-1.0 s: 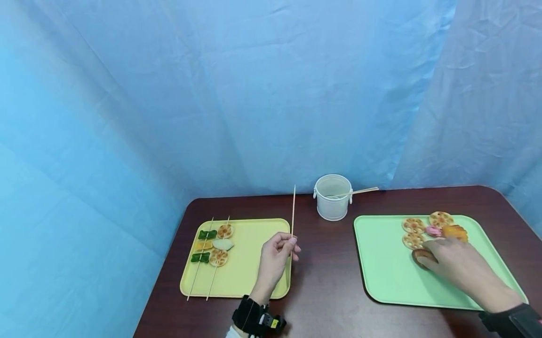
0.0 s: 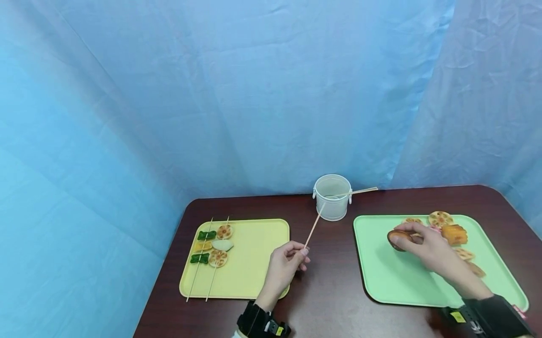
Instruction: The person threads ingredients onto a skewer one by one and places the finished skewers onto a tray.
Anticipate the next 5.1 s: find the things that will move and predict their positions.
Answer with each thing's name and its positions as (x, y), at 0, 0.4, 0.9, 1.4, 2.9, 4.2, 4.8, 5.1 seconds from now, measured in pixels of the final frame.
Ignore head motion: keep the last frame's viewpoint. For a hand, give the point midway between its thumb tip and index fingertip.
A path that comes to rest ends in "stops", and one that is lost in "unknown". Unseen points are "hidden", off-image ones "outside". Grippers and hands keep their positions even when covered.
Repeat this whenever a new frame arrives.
wooden skewer: (307, 244) (315, 245) (329, 255) (329, 255) (333, 257) (343, 243) (339, 244) (336, 247)
brown mushroom cap: (399, 239) (380, 233) (371, 228) (367, 227) (364, 229) (343, 238) (336, 248) (334, 251)
left hand: (309, 249) (315, 250) (325, 260) (324, 262) (329, 265) (341, 256) (336, 261) (331, 263)
right hand: (393, 233) (380, 225) (372, 219) (369, 219) (366, 222) (343, 231) (360, 232) (402, 224)

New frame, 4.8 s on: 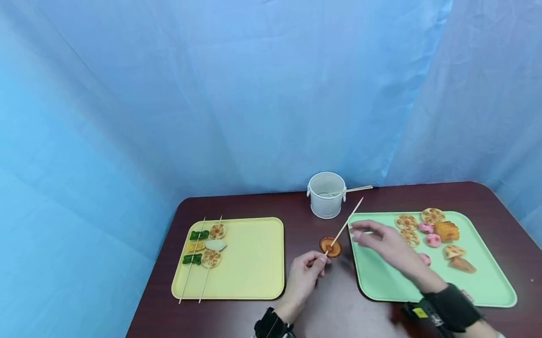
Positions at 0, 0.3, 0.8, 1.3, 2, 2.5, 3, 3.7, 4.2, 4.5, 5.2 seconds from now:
wooden skewer: (334, 243) (331, 246) (322, 244) (322, 246) (323, 247) (326, 249) (331, 254) (333, 256) (333, 255) stops
brown mushroom cap: (330, 247) (328, 250) (319, 248) (319, 250) (319, 251) (322, 253) (326, 258) (328, 260) (330, 258) stops
pink meatball: (424, 259) (424, 259) (424, 259) (422, 261) (406, 239) (393, 227) (385, 217) (377, 216) (366, 221) (356, 229) (341, 242)
left hand: (331, 260) (326, 262) (318, 260) (318, 262) (319, 263) (320, 265) (323, 269) (324, 271) (325, 269) stops
right hand: (354, 230) (396, 222) (416, 250) (427, 257) (398, 235) (391, 222) (384, 212) (376, 212) (366, 218) (355, 225) (341, 237)

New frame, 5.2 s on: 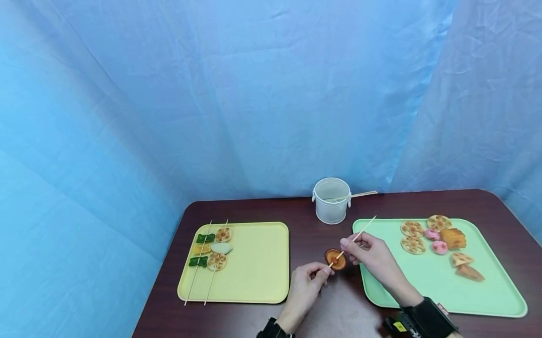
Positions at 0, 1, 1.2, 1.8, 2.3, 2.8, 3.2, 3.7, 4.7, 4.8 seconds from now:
lotus root slice: (413, 245) (413, 245) (413, 245) (412, 246) (412, 244) (411, 247) (410, 244) (401, 233) (384, 220) (384, 219)
right hand: (345, 241) (405, 227) (409, 232) (412, 242) (411, 243) (413, 245) (410, 242) (402, 229) (388, 219) (387, 218)

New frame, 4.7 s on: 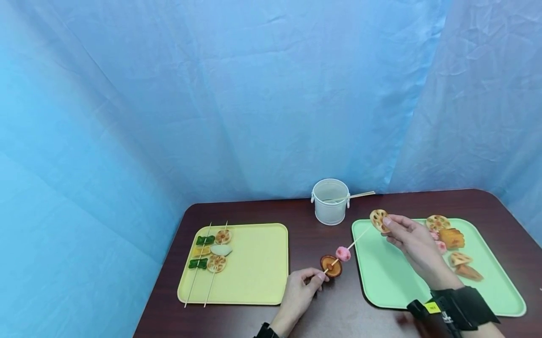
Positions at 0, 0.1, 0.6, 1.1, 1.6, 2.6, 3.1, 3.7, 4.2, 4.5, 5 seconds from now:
wooden skewer: (336, 261) (336, 261) (336, 261) (337, 260) (338, 256) (337, 255) (324, 252) (314, 249) stops
brown mushroom cap: (331, 266) (331, 267) (331, 267) (331, 264) (333, 262) (332, 261) (320, 256) (311, 254) stops
pink meatball: (343, 253) (343, 254) (343, 254) (344, 252) (344, 249) (343, 249) (330, 244) (320, 242) stops
lotus root slice: (380, 222) (380, 221) (377, 222) (369, 225) (360, 230) (354, 236) (341, 232) (330, 228) stops
left hand: (327, 277) (327, 277) (327, 277) (328, 275) (328, 274) (328, 272) (317, 268) (308, 265) stops
right hand: (386, 219) (386, 219) (383, 218) (374, 221) (366, 227) (361, 231) (388, 223) (419, 216) (417, 215) (411, 220) (406, 225)

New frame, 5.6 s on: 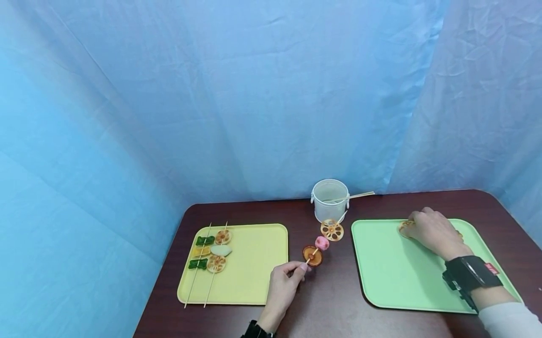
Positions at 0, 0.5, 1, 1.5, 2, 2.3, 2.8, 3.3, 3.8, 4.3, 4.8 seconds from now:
pink meatball: (322, 243) (322, 243) (324, 244) (325, 246) (329, 249) stops
lotus root slice: (332, 230) (331, 230) (334, 231) (337, 234) (340, 237) stops
lotus root slice: (407, 226) (407, 228) (389, 234) (369, 236) (372, 220) (372, 217) (370, 218) (369, 218) (367, 218) (364, 219) (363, 219)
right hand: (405, 226) (403, 225) (390, 229) (372, 228) (377, 215) (375, 212) (375, 212) (373, 212) (372, 213) stops

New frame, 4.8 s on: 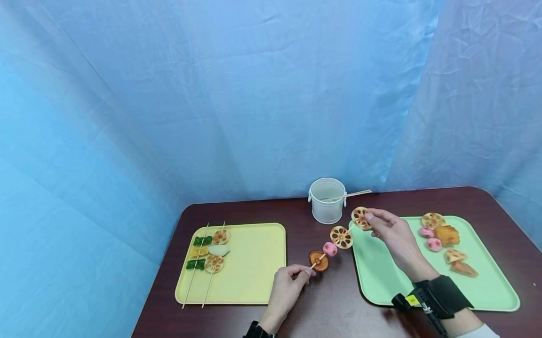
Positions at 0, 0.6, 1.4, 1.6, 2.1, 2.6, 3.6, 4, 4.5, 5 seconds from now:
wooden skewer: (324, 255) (323, 255) (324, 255) (323, 256) (324, 257) (323, 257) (291, 250) (254, 252) (234, 262) (230, 264)
brown mushroom cap: (318, 261) (318, 261) (319, 260) (319, 260) (320, 261) (318, 263) (288, 255) (253, 258) (232, 269) (230, 271)
pink meatball: (329, 249) (329, 248) (329, 249) (330, 249) (330, 250) (328, 252) (294, 242) (257, 244) (235, 255) (232, 256)
lotus root slice: (341, 238) (341, 237) (340, 236) (340, 237) (340, 238) (339, 239) (302, 228) (261, 229) (239, 241) (236, 243)
lotus root slice: (362, 219) (359, 219) (353, 223) (354, 224) (353, 224) (352, 227) (311, 211) (267, 213) (242, 226) (238, 230)
left hand: (313, 272) (312, 272) (314, 273) (315, 271) (313, 272) (314, 272) (285, 266) (253, 269) (233, 279) (230, 280)
right hand: (366, 212) (367, 212) (360, 218) (360, 219) (359, 219) (358, 223) (364, 219) stops

